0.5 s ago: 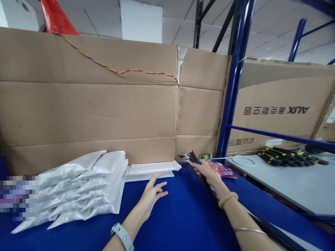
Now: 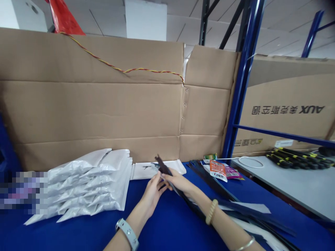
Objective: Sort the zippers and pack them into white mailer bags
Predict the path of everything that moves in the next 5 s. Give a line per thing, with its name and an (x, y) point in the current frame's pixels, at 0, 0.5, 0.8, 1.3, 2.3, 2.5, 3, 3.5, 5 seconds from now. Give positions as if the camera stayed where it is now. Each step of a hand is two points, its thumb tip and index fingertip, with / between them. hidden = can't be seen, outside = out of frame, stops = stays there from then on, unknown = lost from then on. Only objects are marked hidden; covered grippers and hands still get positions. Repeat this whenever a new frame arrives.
bundle of long dark and grey zippers: (184, 197) (174, 196) (166, 197) (171, 206) (173, 206) stops
left hand: (160, 173)/(165, 175) (160, 172)/(161, 169) (156, 171)/(157, 171) (163, 175)/(163, 172) (162, 176)/(162, 172) (162, 174)/(164, 175) (162, 173)/(166, 179) (164, 174)/(166, 178) (169, 177)/(172, 183)
right hand: (162, 174)/(162, 173) (155, 184)/(154, 175) (158, 174)/(162, 171) (172, 162)/(169, 164) (170, 165)/(171, 167) (168, 166)/(172, 169) (164, 169)/(168, 172) (169, 165)/(171, 168) (163, 170)/(168, 171)

